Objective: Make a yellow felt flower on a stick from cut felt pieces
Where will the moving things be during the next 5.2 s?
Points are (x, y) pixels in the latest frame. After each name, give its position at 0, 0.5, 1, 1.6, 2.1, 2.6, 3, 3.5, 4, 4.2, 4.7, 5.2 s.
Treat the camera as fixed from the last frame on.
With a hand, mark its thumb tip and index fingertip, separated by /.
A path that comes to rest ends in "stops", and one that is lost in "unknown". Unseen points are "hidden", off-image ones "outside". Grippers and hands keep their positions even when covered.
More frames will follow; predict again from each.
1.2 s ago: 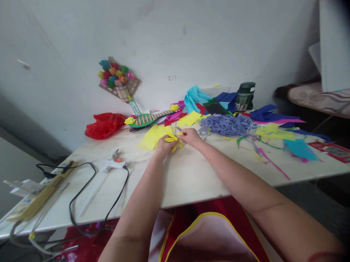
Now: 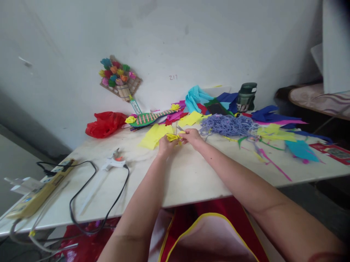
left hand: (177, 140)/(176, 138) (179, 139)/(178, 139) (181, 137)/(178, 137) (178, 137)/(175, 134) (180, 141)/(178, 140) (172, 140)/(170, 134) (173, 137)/(168, 134) (177, 140)/(175, 134) (180, 140)/(179, 139) (181, 139)/(179, 137) stops
right hand: (174, 135)/(181, 135) (178, 138)/(180, 135) (179, 136)/(177, 139) (177, 135)/(179, 136) (179, 138)/(177, 140) (176, 141)/(170, 141) (178, 142)/(170, 141) (176, 138)/(177, 137) (175, 136)/(177, 138) stops

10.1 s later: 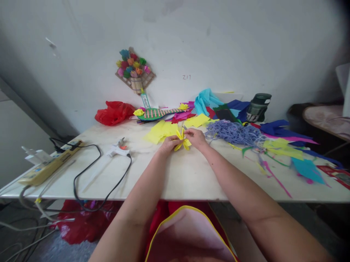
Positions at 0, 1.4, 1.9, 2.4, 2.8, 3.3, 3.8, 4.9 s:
left hand: (185, 141)/(180, 143) (185, 138)/(180, 140) (183, 139)/(180, 139) stops

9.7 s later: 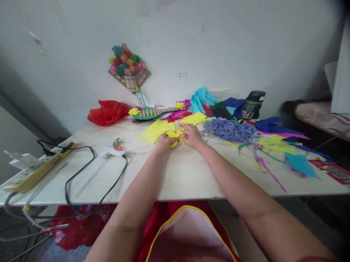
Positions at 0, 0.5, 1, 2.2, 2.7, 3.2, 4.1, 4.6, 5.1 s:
right hand: (181, 136)/(180, 137) (181, 136)/(179, 138) (178, 135)/(172, 137) (183, 126)/(183, 131) (184, 131)/(182, 129) (181, 133)/(182, 130) (183, 133)/(185, 131) (183, 132)/(182, 134) (182, 134)/(184, 135)

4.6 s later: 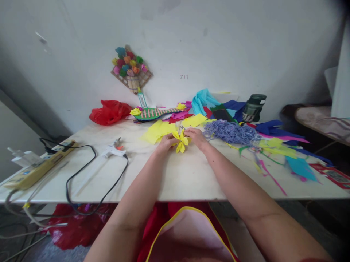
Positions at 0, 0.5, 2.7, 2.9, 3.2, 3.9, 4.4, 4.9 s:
right hand: (184, 133)/(183, 135) (183, 135)/(185, 136) (181, 140)/(182, 139) (182, 140)/(184, 140) (182, 141)/(183, 142) (181, 142)/(180, 144) (183, 137)/(183, 138) (183, 137)/(181, 138)

